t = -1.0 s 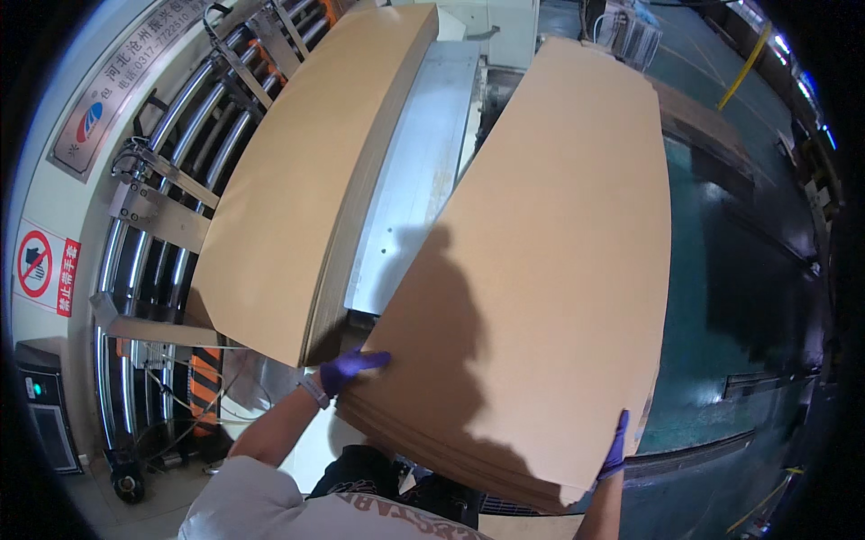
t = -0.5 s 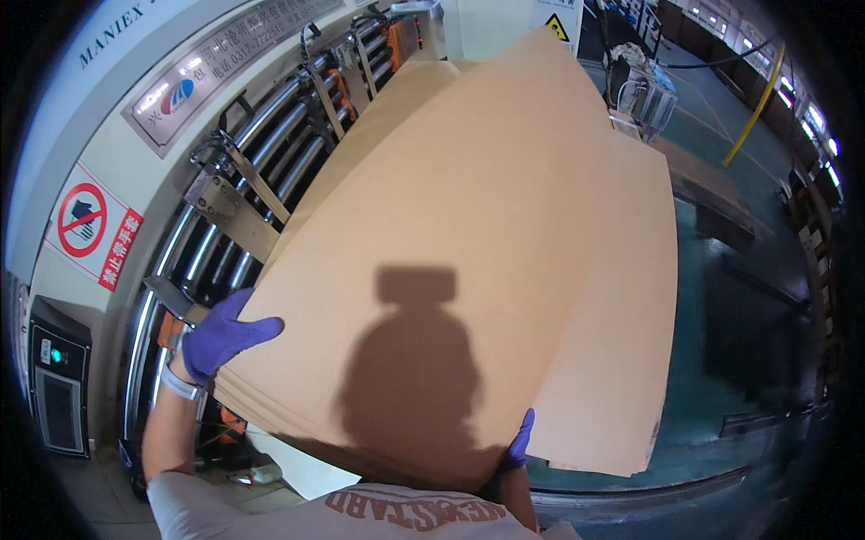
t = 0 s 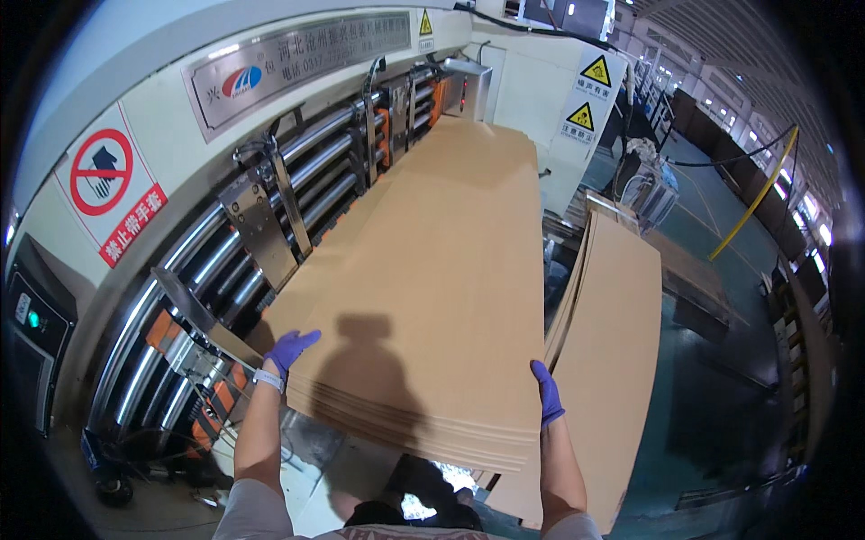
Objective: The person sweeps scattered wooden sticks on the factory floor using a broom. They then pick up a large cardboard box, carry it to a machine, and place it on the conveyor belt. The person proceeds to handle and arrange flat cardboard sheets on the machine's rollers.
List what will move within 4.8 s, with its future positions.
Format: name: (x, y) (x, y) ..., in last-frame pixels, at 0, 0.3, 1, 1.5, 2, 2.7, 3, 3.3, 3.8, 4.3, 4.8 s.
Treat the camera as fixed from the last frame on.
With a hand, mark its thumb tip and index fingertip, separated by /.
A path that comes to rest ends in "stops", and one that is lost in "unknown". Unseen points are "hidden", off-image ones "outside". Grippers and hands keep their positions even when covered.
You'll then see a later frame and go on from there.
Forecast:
thick stack of cardboard sheets: (439, 270) (432, 266) (397, 242) (403, 248) (410, 249) (420, 237) (414, 231) stops
thin stack of cardboard sheets: (608, 358) (608, 358) (608, 358) (608, 358) (608, 358) (608, 358) (608, 358) (556, 423) (573, 387) (523, 352) (518, 339)
left hand: (322, 332)/(315, 329) (347, 429)/(336, 420) (320, 374)/(341, 363) (333, 378)/(353, 368) (343, 391)/(368, 384) (379, 457)/(377, 477) (465, 475)/(460, 465) (487, 460)/(473, 456) (494, 455)/(485, 457) (420, 375)/(424, 368) (402, 396)/(411, 398)
right hand: (536, 362)/(516, 360) (527, 363)/(514, 359) (458, 302)/(438, 298) (442, 302)/(442, 299) (444, 301)/(443, 300) (452, 318)/(448, 323) (610, 456)/(610, 460) (614, 492)/(613, 501) (611, 487)/(596, 485) (602, 447)/(580, 438) (571, 449)/(552, 444)

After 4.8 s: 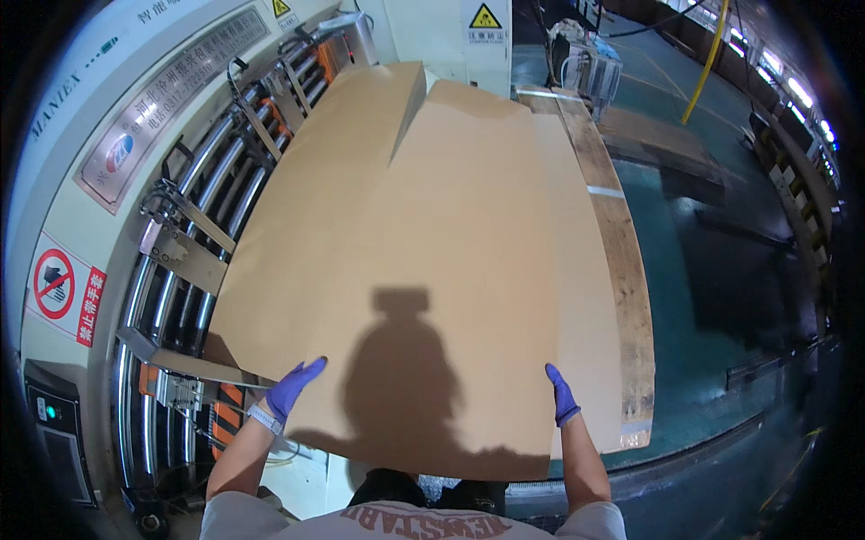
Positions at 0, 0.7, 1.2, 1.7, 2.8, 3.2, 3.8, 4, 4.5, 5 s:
thin stack of cardboard sheets: (453, 263) (355, 222) (314, 231) (282, 211) (299, 207) (299, 207) (299, 207) (299, 207) (299, 207) hidden
flat brown cardboard sheet: (581, 270) (581, 270) (581, 270) (581, 270) (541, 285) (511, 247) (458, 234) (436, 233) (329, 204) (268, 221)
left hand: (321, 362)/(338, 362) (232, 337)/(248, 332) (177, 282)/(198, 291) (126, 261)/(130, 246) (486, 437)/(484, 438) (412, 377)/(411, 363) (350, 286)/(357, 289) (323, 289)/(328, 296) (243, 300)/(233, 285) (317, 377)/(313, 353)
right hand: (552, 367)/(530, 367) (485, 262)/(468, 266) (496, 209)/(460, 209) (312, 266)/(323, 247) (617, 403)/(626, 409) (589, 378)/(583, 385) (584, 325)/(580, 336) (566, 316)/(561, 329) (490, 298)/(493, 316) (365, 299)/(374, 309)

